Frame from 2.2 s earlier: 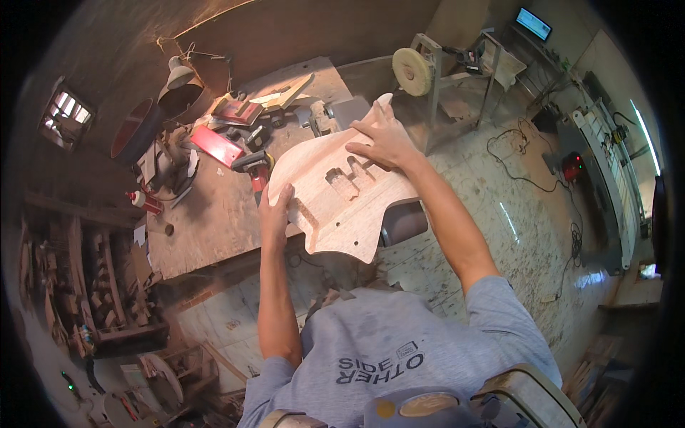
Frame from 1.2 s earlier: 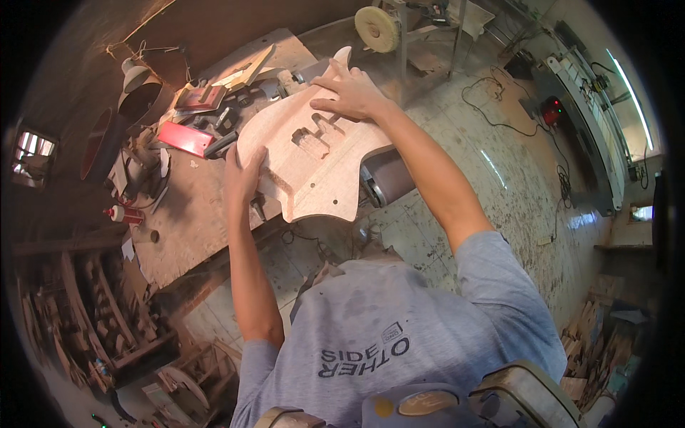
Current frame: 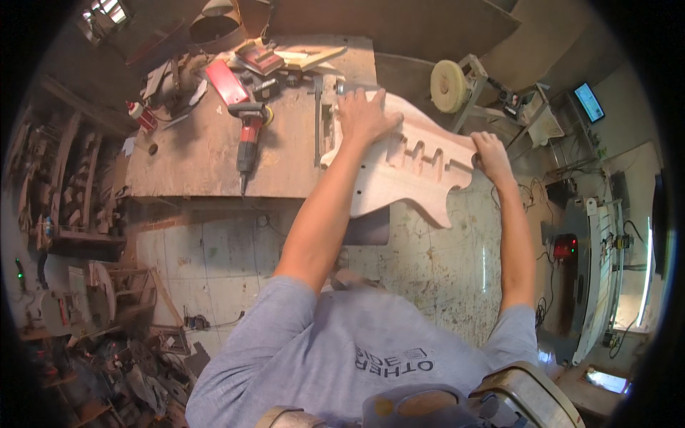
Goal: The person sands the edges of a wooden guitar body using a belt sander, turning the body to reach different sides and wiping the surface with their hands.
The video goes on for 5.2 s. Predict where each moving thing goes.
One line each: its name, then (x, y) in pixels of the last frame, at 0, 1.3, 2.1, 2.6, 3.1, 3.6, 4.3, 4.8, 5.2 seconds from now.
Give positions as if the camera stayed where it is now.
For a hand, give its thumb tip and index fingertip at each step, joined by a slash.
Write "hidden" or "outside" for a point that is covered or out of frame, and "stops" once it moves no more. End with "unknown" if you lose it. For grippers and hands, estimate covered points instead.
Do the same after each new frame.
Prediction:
wooden guitar body: (401, 160) (406, 162) (310, 165) (312, 168) (301, 172) (291, 172) (298, 172) (371, 166) (410, 164)
left hand: (399, 118)/(381, 92) (402, 117)/(378, 94) (279, 126)/(256, 116) (271, 139)/(260, 124) (260, 144)/(249, 127) (254, 143)/(244, 128) (269, 134)/(251, 115) (373, 111)/(351, 93) (411, 115)/(391, 98)
right hand: (481, 154)/(472, 136) (483, 146)/(476, 128) (367, 103)/(381, 93) (361, 105)/(375, 93) (351, 106)/(365, 94) (355, 105)/(359, 95) (368, 110)/(372, 101) (456, 146)/(463, 138) (490, 156)/(494, 149)

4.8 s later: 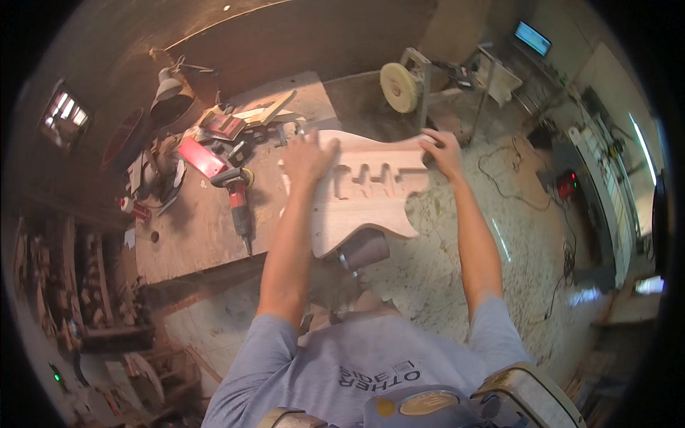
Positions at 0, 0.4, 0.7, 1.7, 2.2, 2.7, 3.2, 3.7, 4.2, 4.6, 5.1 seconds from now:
wooden guitar body: (353, 190) (387, 175) (392, 171) (292, 214) (307, 216) (294, 222) (322, 201) (370, 177) (390, 166) (352, 179) (311, 202)
left hand: (335, 142)/(312, 132) (371, 132)/(348, 123) (372, 128)/(348, 121) (252, 192)/(233, 185) (263, 199)/(242, 186) (251, 207)/(233, 195) (284, 172)/(257, 165) (355, 133)/(328, 122) (374, 127)/(342, 115) (336, 138)/(306, 124) (287, 169)/(247, 161)
right hand: (421, 142)/(425, 131) (457, 137)/(458, 129) (455, 127)/(455, 121) (317, 133)/(337, 113) (327, 134)/(346, 113) (314, 140)/(332, 118) (357, 128)/(376, 113) (444, 138)/(451, 129) (451, 123)/(455, 116) (420, 128)/(429, 122) (368, 132)/(378, 118)

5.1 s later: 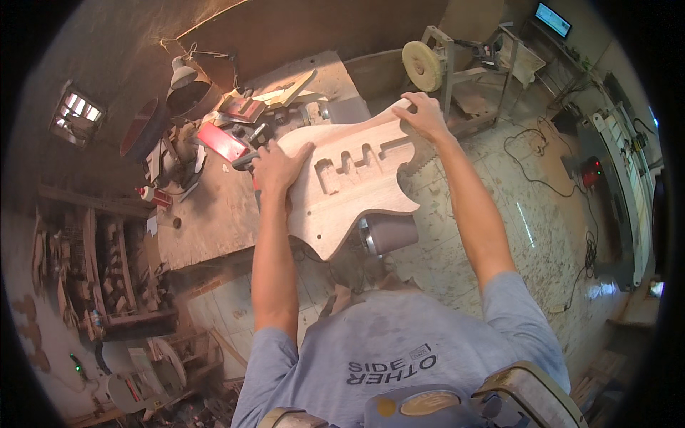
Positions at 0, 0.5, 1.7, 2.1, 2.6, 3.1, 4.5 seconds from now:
wooden guitar body: (336, 183) (306, 198) (351, 186) (365, 157) (423, 88) (456, 112) (454, 104)
left hand: (311, 150)/(268, 143) (273, 183)/(248, 173) (308, 166)/(285, 158) (305, 139)/(290, 120) (317, 93)/(328, 86) (330, 89)/(353, 92) (369, 123)/(379, 118)
right hand: (394, 112)/(403, 97) (352, 117)/(360, 99) (401, 111)/(407, 97) (450, 51)/(459, 32) unknown

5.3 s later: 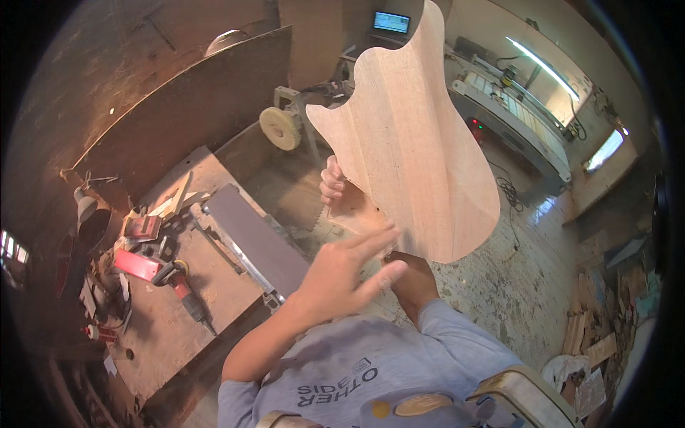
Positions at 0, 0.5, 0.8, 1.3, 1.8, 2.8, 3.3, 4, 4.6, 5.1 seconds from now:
wooden guitar body: (412, 155) (425, 162) (424, 160) (418, 157) (409, 149) (263, 243) (253, 249) (234, 266) (227, 273) (238, 264)
left hand: (400, 269)/(393, 228) (312, 183)/(319, 170) (288, 157)/(295, 146) (293, 157)/(295, 143) (285, 113)/(283, 99) (203, 309)/(195, 285) (222, 320)/(202, 293) (203, 348)/(200, 329) (196, 357)/(197, 339) (199, 345)/(202, 327)
right hand: (355, 162)/(341, 175) (380, 156)/(361, 168) (376, 148)/(355, 162) (373, 150)/(345, 163) (376, 151)/(334, 167) (267, 168)/(270, 174) (239, 188)/(242, 180) (208, 208)/(207, 199) (209, 212)/(209, 202) (226, 201)/(226, 192)

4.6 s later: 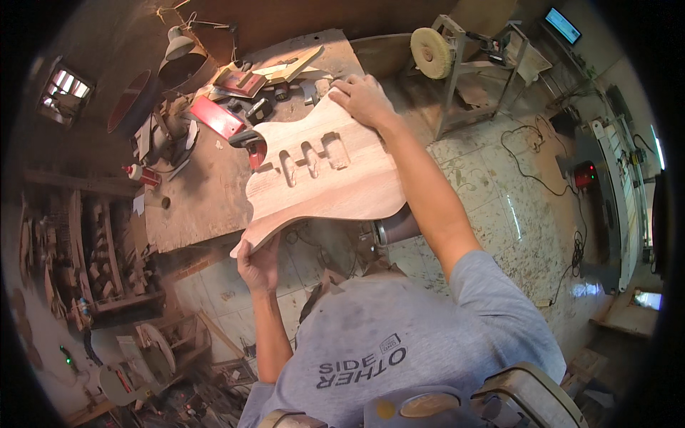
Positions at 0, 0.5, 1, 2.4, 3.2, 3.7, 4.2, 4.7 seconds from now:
wooden guitar body: (324, 167) (343, 164) (348, 163) (362, 159) (384, 151) (388, 151) (381, 165) (405, 135)
left hand: (245, 242)/(253, 222) (256, 231)/(266, 211) (255, 226)/(268, 208) (270, 228)/(279, 214) (300, 223)/(301, 215) (309, 222)/(310, 213) (354, 144)/(332, 114) (400, 123)/(371, 88)
right hand: (333, 95)/(335, 85) (359, 93)/(360, 84) (365, 95)/(368, 86) (378, 91)/(379, 81) (392, 85)/(390, 76) (396, 84)/(394, 75) (384, 95)/(381, 85) (452, 104)/(451, 96)

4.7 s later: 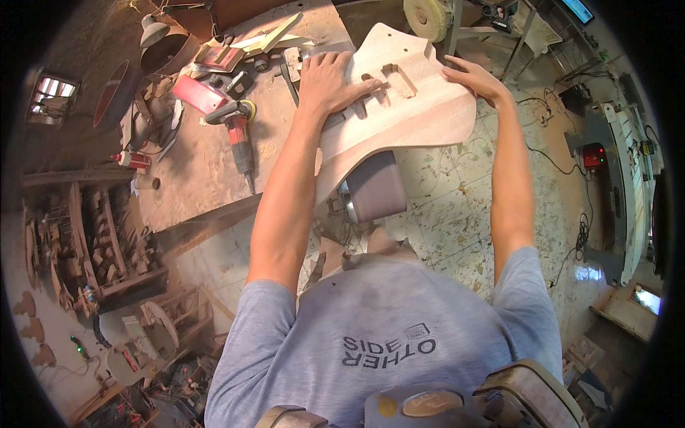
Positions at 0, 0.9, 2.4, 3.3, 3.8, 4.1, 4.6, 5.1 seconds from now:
wooden guitar body: (387, 102) (403, 83) (378, 114) (311, 145) (300, 147) (311, 143) (380, 123) (411, 93)
left hand: (379, 89)/(347, 52) (395, 71)/(357, 46) (365, 88)/(342, 62) (280, 98)/(269, 109) (266, 103)/(259, 116) (274, 100)/(267, 112) (352, 91)/(337, 65) (399, 65)/(377, 42)
right hand: (441, 67)/(442, 59) (460, 61)/(455, 59) (454, 101)/(457, 95) (380, 116)/(387, 110) (366, 109)/(371, 103) (378, 107)/(383, 102) (449, 109)/(450, 108) (481, 78)/(479, 78)

